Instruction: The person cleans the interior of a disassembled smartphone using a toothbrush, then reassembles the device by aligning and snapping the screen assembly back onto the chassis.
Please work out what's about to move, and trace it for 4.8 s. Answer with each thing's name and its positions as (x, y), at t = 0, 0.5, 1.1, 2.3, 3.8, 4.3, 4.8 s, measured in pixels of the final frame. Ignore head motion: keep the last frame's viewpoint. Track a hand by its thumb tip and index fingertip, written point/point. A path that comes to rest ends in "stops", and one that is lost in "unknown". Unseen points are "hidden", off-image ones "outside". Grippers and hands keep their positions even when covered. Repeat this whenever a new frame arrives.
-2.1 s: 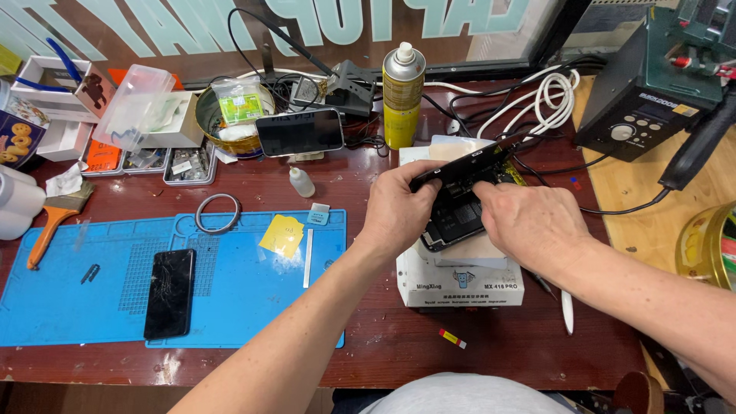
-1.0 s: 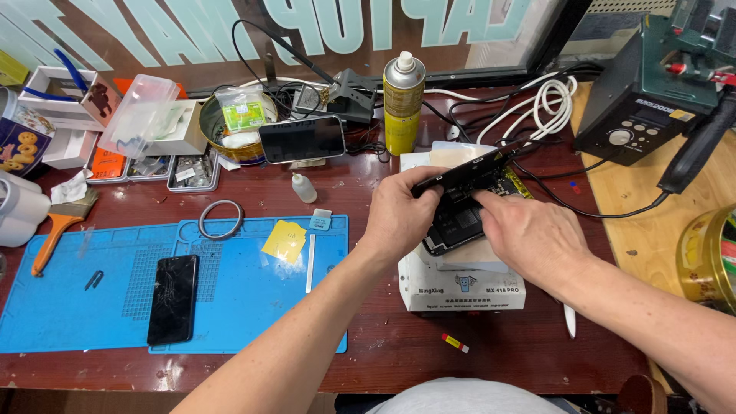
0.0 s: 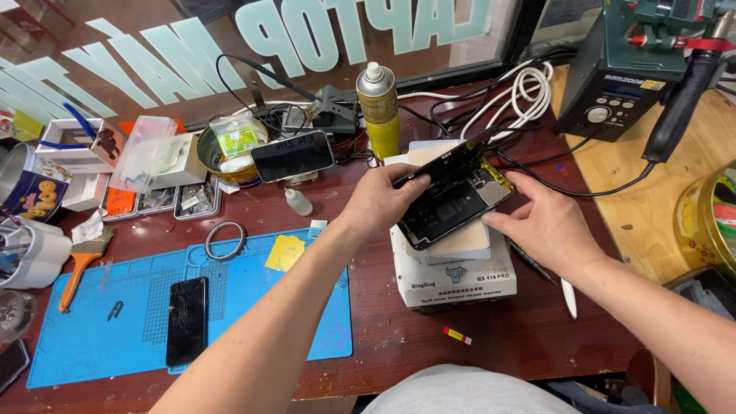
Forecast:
opened black smartphone with screen assembly: (452, 199) (449, 196) (451, 197) (461, 199) (468, 192) stops
left hand: (427, 181)/(420, 176) (406, 201)/(419, 187) (408, 202)/(415, 191) (448, 202)/(431, 192) (449, 238)/(430, 155) stops
right hand: (488, 221)/(508, 173) (488, 221)/(505, 179) (488, 219)/(504, 182) (486, 218)/(508, 178) (487, 220)/(504, 189) stops

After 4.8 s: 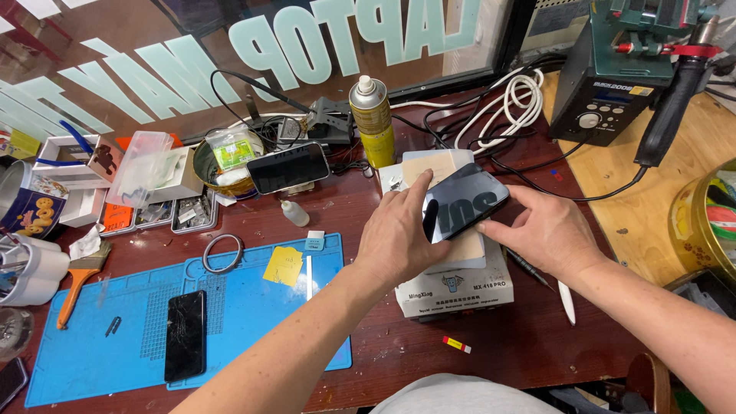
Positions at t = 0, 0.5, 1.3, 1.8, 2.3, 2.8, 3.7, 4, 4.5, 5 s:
right hand: (482, 231)/(498, 199) (482, 233)/(500, 203) (482, 230)/(497, 191) (485, 226)/(498, 191) (485, 225)/(508, 185) (485, 225)/(502, 195) (485, 227)/(499, 203) (482, 225)/(498, 197) (483, 225)/(500, 207) (484, 227)/(497, 200)

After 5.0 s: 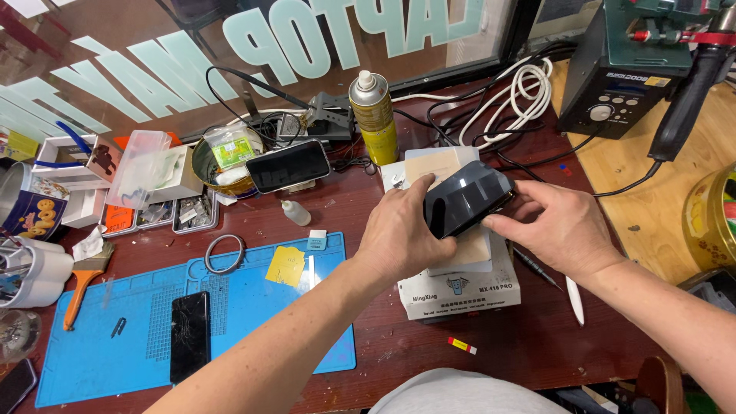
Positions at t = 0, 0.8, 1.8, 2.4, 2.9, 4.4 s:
opened black smartphone with screen assembly: (466, 200) (467, 200) (457, 211) (450, 209) stops
left hand: (447, 242)/(426, 175) (447, 244)/(424, 174) (434, 209)/(431, 190) (435, 189)/(429, 186) (427, 193)/(430, 187) (429, 192)/(429, 186)
right hand: (489, 223)/(502, 196) (487, 223)/(506, 206) (517, 205)/(523, 179) (504, 177)/(483, 171) (505, 185)/(476, 184) (501, 186)/(471, 179)

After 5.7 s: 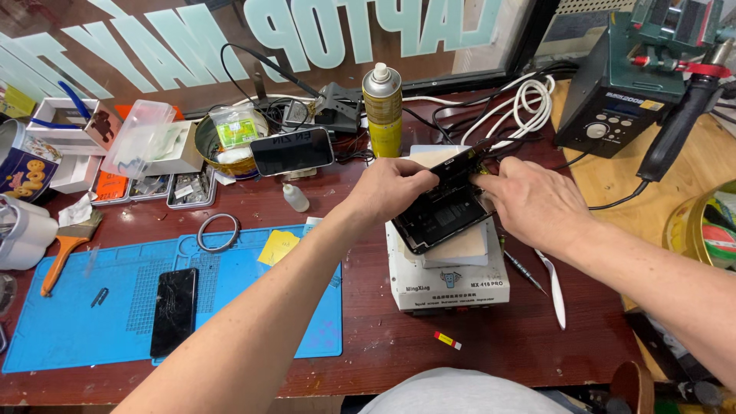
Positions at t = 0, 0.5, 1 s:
right hand: (490, 199)/(477, 184) (478, 203)/(458, 195) (471, 204)/(448, 197)

